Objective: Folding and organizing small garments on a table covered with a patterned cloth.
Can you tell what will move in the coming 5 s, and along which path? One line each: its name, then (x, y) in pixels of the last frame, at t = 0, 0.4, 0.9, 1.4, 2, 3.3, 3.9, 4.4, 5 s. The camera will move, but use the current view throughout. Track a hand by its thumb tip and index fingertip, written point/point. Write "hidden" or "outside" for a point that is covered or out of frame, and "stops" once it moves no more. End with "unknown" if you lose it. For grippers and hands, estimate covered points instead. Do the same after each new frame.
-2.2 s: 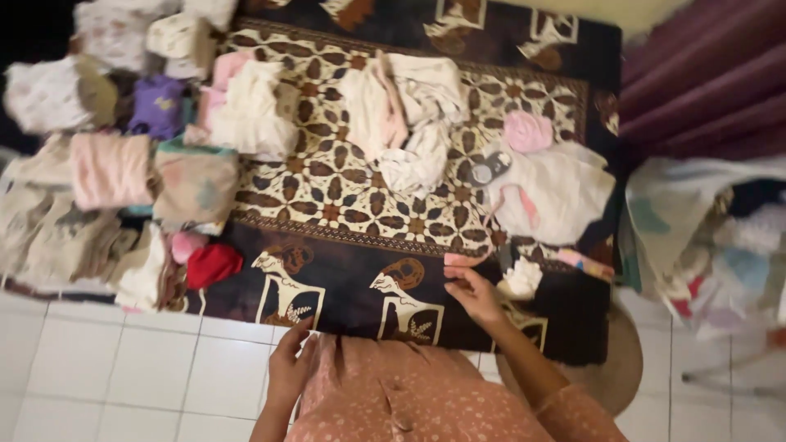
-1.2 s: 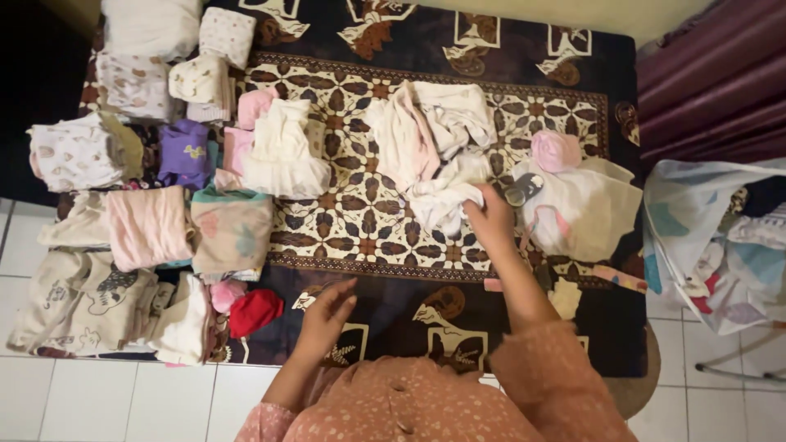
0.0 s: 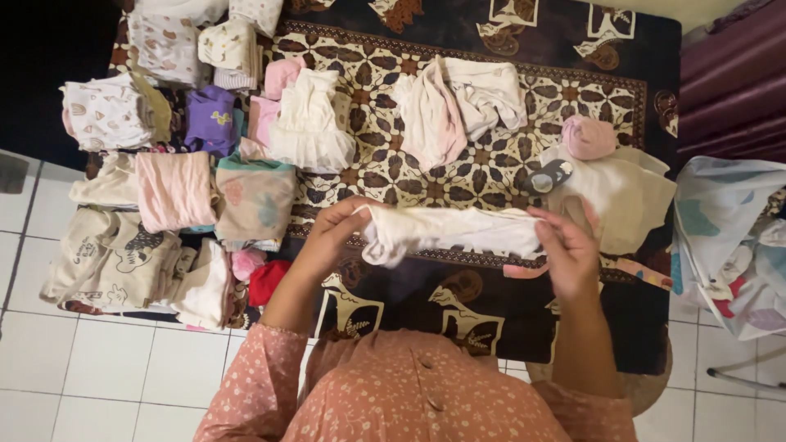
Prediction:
white baby bodysuit: (448, 231) (440, 262) (441, 270) (414, 273) (409, 264) (423, 281) (402, 266) (401, 269) (401, 277)
left hand: (364, 210)/(380, 212) (392, 258)/(395, 241) (441, 264)/(444, 256) (430, 251)/(430, 248) (416, 241)/(415, 229) (445, 264)/(449, 249) (445, 266)/(441, 258) (435, 287)/(451, 265) (441, 281)/(443, 273)
right hand: (541, 227)/(532, 215) (523, 246)/(513, 231) (485, 250)/(481, 249) (463, 265)/(468, 251) (495, 262)/(493, 248) (468, 259)/(467, 249) (470, 261)/(471, 254) (468, 272)/(466, 251) (470, 274)/(473, 269)

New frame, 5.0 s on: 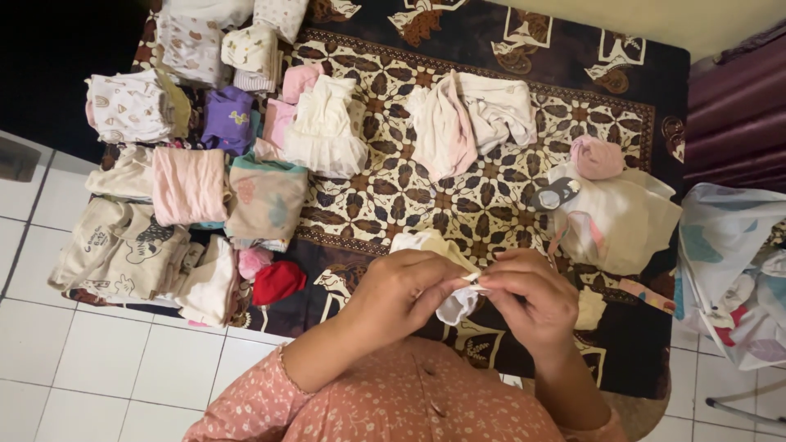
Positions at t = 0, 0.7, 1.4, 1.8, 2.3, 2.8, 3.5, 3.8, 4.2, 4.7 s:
white baby bodysuit: (445, 270) (437, 260) (457, 285) (464, 269) (443, 295) (445, 283) (401, 259) (450, 275) (448, 280) (456, 287)
left hand: (455, 285)/(458, 277) (439, 303)/(462, 278) (438, 323)/(430, 315) (428, 263)/(413, 257) (432, 274)/(410, 262) (452, 265)/(442, 253) (462, 292)/(460, 289) (443, 257)/(437, 256) (450, 274)/(450, 272) (448, 277)/(446, 279)
right hand: (483, 280)/(486, 275) (477, 288)/(476, 274) (518, 286)/(512, 272) (534, 292)/(528, 288) (512, 293)/(502, 285) (474, 279)/(473, 273) (473, 282)/(472, 265) (487, 278)/(488, 259) (478, 280)/(480, 274) (480, 280)/(485, 264)

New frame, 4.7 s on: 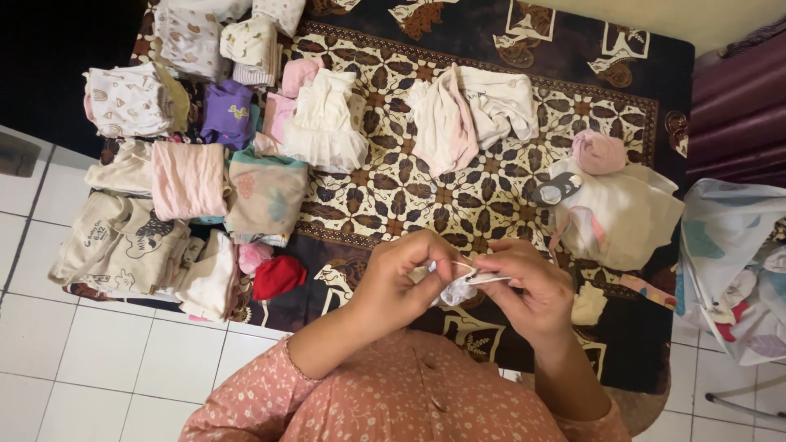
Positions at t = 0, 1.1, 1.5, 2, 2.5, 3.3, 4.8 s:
white baby bodysuit: (454, 282) (452, 279) (448, 269) (459, 281) (459, 271) (452, 308) (439, 225)
left hand: (446, 273)/(444, 274) (428, 281)/(425, 264) (438, 253)/(425, 244) (453, 260)/(459, 255) (440, 275)/(463, 264) (469, 291)/(467, 288) (426, 220)/(442, 207)
right hand: (478, 275)/(484, 259) (501, 272)/(491, 255) (506, 268)/(504, 259) (476, 268)/(468, 258) (479, 269)/(491, 257) (490, 245)/(483, 213) (591, 207)/(567, 153)

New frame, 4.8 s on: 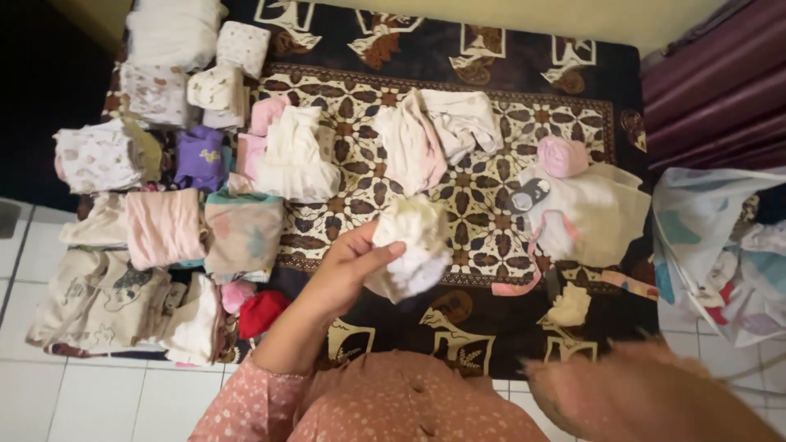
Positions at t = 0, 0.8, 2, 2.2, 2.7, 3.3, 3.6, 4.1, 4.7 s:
white baby bodysuit: (411, 248) (423, 262) (412, 276) (412, 279) (436, 257) (459, 259) (483, 213) (411, 260) (412, 250)
left hand: (398, 245)/(412, 231) (400, 250)/(407, 249) (376, 258)/(369, 241) (396, 249)/(384, 240) (432, 219)/(424, 215) (436, 229)/(441, 205) (429, 193)/(439, 173) (336, 280)/(343, 270) (381, 312)/(395, 292)
right hand: (513, 218)/(491, 174) (471, 249)/(464, 223) (446, 252)/(457, 239) (441, 245)/(447, 243) (474, 243)/(466, 232) (524, 250)/(510, 235) (544, 247)/(547, 231) (415, 339)/(410, 322) (446, 266)/(447, 248)

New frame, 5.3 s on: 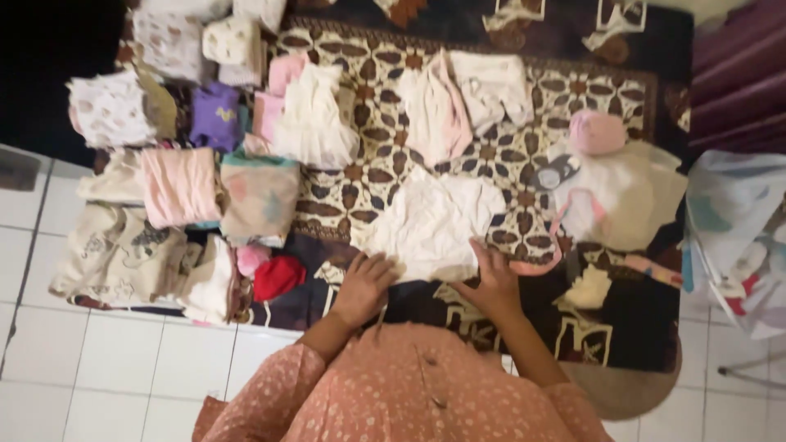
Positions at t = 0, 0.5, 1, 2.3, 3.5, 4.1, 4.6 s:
white baby bodysuit: (432, 226) (432, 226) (422, 238) (421, 230) (408, 244) (420, 247) (425, 243)
left hand: (383, 289)/(396, 271) (376, 273)/(375, 243) (366, 246)/(362, 232) (358, 269)/(360, 257) (359, 241)/(357, 218) (359, 257)/(361, 246) (370, 253)/(364, 237)
right hand: (453, 280)/(477, 240) (458, 250)/(466, 228) (406, 207)/(388, 186) (457, 271)/(443, 258) (421, 198)/(420, 184) (448, 268)/(441, 259) (406, 285)/(406, 248)

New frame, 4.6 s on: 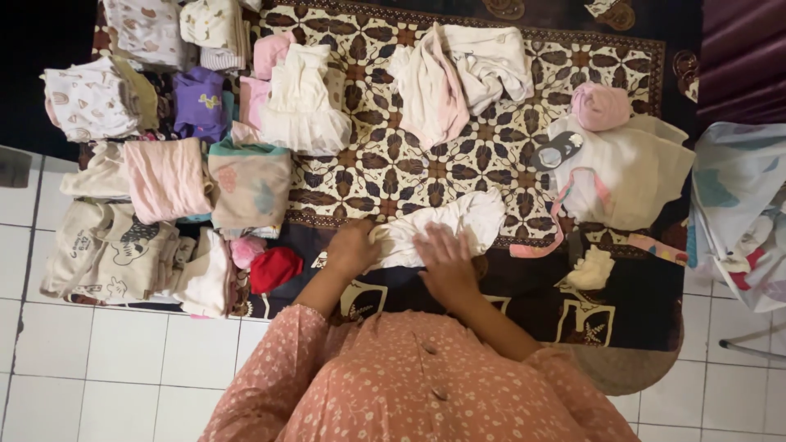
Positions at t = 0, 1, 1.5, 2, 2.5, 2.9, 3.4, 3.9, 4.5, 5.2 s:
white baby bodysuit: (436, 230) (455, 236) (461, 231) (408, 286) outside (29, 308) (45, 289) (8, 318) stops
white and pale pink baby garment: (457, 80) (457, 80) (457, 80) (457, 80) (457, 80) (457, 80) (457, 80) (457, 80) (433, 172) (481, 171)
left hand: (380, 242)/(373, 226) (436, 233)/(438, 213) (451, 244)/(439, 215) (416, 271)/(416, 244) (108, 276)/(93, 265) (112, 281)/(86, 299) (113, 265)/(68, 259) (119, 287)/(46, 282) (416, 265)/(387, 196) (364, 95)/(373, 102)
right hand: (418, 273)/(417, 235) (464, 248)/(471, 230) (449, 255)/(459, 226) (439, 285)/(437, 254) (423, 288)/(418, 262) (415, 298)/(409, 281) (418, 287)/(413, 270) (441, 152)/(435, 141) (488, 214)/(474, 194) (640, 175)/(657, 156)

